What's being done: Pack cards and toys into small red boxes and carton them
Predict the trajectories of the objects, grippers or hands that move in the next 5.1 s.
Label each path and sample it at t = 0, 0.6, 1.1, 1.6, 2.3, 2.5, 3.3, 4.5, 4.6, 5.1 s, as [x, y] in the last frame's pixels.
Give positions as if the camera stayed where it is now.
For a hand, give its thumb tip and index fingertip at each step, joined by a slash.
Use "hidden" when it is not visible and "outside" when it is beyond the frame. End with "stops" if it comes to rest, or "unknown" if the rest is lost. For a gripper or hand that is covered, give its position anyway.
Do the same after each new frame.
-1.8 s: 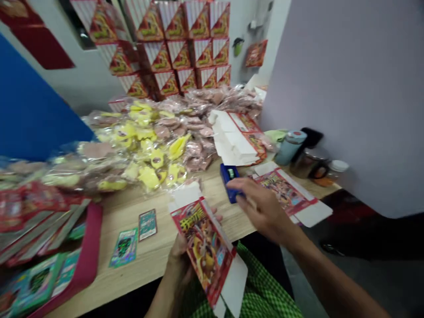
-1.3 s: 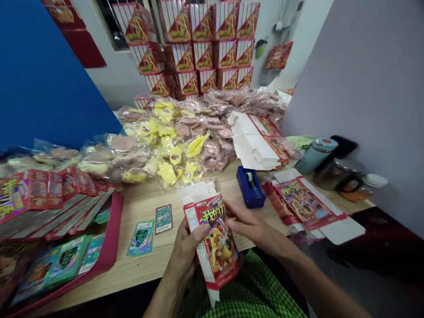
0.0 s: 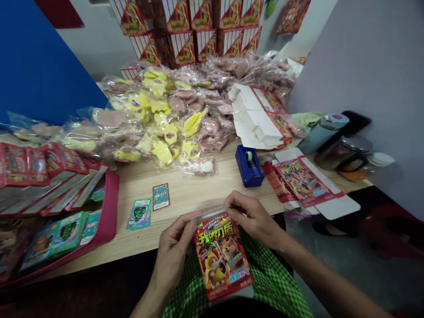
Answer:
small red printed box: [222, 256] [215, 260] [211, 267] [207, 190] [208, 188] [209, 187] [206, 188] [202, 187] [204, 186] [199, 212]
left hand: [197, 221]/[200, 212] [201, 223]/[204, 212] [200, 246]/[207, 235] [196, 197]/[205, 187] [199, 198]/[209, 187] [198, 198]/[206, 189] [200, 196]/[204, 192] [206, 192]/[205, 187] [207, 188]/[205, 187] [181, 211]/[178, 208]
right hand: [227, 210]/[228, 212] [223, 215]/[227, 219] [223, 236]/[218, 244] [257, 172]/[255, 174] [257, 173]/[263, 176] [259, 172]/[265, 175] unknown

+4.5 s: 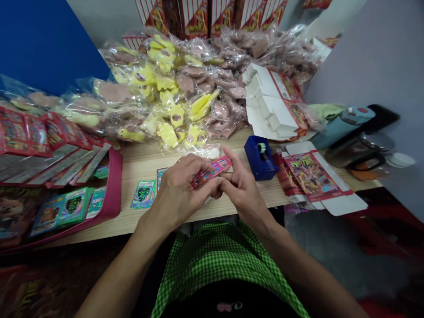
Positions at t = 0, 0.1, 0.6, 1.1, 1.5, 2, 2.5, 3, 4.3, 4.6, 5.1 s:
small red printed box: [212, 172] [214, 171] [204, 198] [202, 199] [202, 199] [202, 199] [209, 192] [229, 186] [218, 205] [218, 205] [224, 199]
white toy in clear bag: [209, 152] [209, 152] [209, 152] [203, 153] [194, 163] [210, 167] [227, 174] [247, 183] hidden hidden hidden
green holographic card: [144, 193] [144, 193] [144, 193] [144, 193] [144, 193] [144, 193] [144, 193] [144, 193] [144, 189] [159, 166] [251, 143]
teal card with dark red border: [162, 177] [162, 177] [162, 177] [162, 177] [162, 177] [162, 177] [162, 177] [162, 177] [167, 158] [166, 161] [256, 139]
left hand: [216, 178]/[215, 173] [217, 174]/[215, 173] [186, 195]/[183, 192] [142, 168]/[142, 171] [188, 160]/[189, 164] [198, 171]/[191, 161] [216, 213]/[210, 175] [242, 208]/[217, 165] [135, 197]/[142, 197] [160, 168]/[153, 177] [231, 175]/[226, 174]
right hand: [213, 179]/[222, 148] [213, 178]/[221, 148] [239, 198]/[223, 196] [217, 160]/[206, 149] [216, 166]/[200, 156] [222, 162]/[224, 163] unknown

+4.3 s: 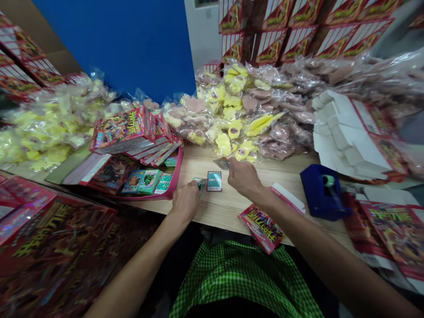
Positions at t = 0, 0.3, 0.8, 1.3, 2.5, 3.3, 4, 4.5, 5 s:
small red printed box: [265, 225] [265, 225] [272, 220] [285, 203] [270, 203] [283, 201] [287, 206] [280, 208] [291, 199]
green holographic card: [199, 185] [231, 169] [332, 173] [362, 167] hidden hidden hidden hidden hidden
teal card with dark red border: [223, 163] [230, 166] [329, 169] [322, 165] hidden hidden hidden hidden hidden
left hand: [189, 189]/[193, 190] [225, 171]/[216, 177] [284, 198]/[277, 196] [274, 185]/[272, 188] [257, 195]/[262, 197] [258, 187]/[258, 168] [268, 207]/[275, 189] [269, 226]/[283, 210] [272, 199]/[290, 197]
right hand: [232, 170]/[227, 164] [238, 168]/[233, 174] [349, 171]/[344, 163] [346, 175]/[339, 167] [297, 199]/[281, 196] [307, 202]/[313, 180] [309, 211]/[302, 211] [312, 226]/[301, 224] [344, 210]/[342, 208]

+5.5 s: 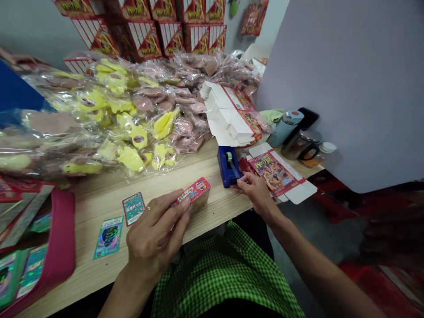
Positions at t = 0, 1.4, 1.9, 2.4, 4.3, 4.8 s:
small red printed box: [274, 172] [274, 172] [274, 172] [274, 172] hidden [296, 153]
left hand: [184, 210]/[191, 202] [195, 204]/[194, 198] [184, 209]/[186, 204] [182, 212]/[183, 203] unknown
right hand: [233, 179]/[241, 184] [187, 212]/[193, 184] [209, 203]/[204, 175] [187, 201]/[189, 178] unknown

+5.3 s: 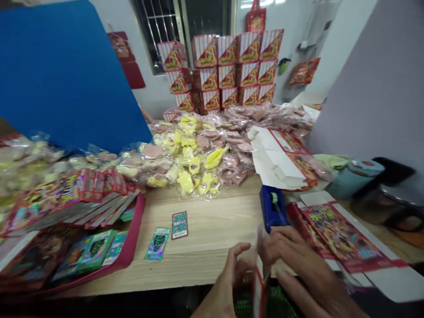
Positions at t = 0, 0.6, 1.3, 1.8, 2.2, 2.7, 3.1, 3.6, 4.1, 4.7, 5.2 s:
small red printed box: [259, 274] [228, 276] [234, 312] outside outside outside [225, 271] [222, 223] [222, 221] [220, 220] [216, 222]
right hand: [277, 264]/[258, 248] [237, 262]/[232, 244] [247, 273]/[238, 254] [246, 287]/[238, 287] [239, 287]/[243, 299] [241, 307]/[240, 314] [286, 228]/[277, 222] [282, 227]/[288, 235] [234, 236]/[226, 215] [222, 226]/[230, 195] [234, 217]/[239, 192]

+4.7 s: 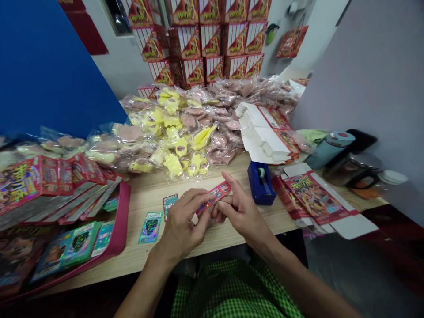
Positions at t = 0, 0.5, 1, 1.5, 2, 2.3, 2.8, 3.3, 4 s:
small red printed box: [213, 199] [212, 199] [222, 216] [226, 215] [217, 202] [215, 206] [214, 211] [214, 207] [224, 223]
yellow toy in clear bag: [140, 166] [140, 166] [138, 166] [150, 159] [239, 166] [237, 181] [225, 194] [220, 196] hidden
left hand: [210, 206]/[218, 199] [194, 194]/[195, 192] [203, 226]/[196, 214] [224, 230]/[216, 211] [224, 227]/[204, 190] [221, 229]/[200, 192] [221, 232]/[199, 195] [222, 227]/[193, 192] [163, 221]/[147, 220]
right hand: [216, 203]/[222, 174] [227, 194]/[231, 170] [144, 167]/[139, 161] [164, 147]/[159, 150] [267, 161]/[268, 157] [276, 170]/[267, 176] [264, 174]/[257, 180] [242, 191]/[238, 188] [175, 218]/[169, 204]

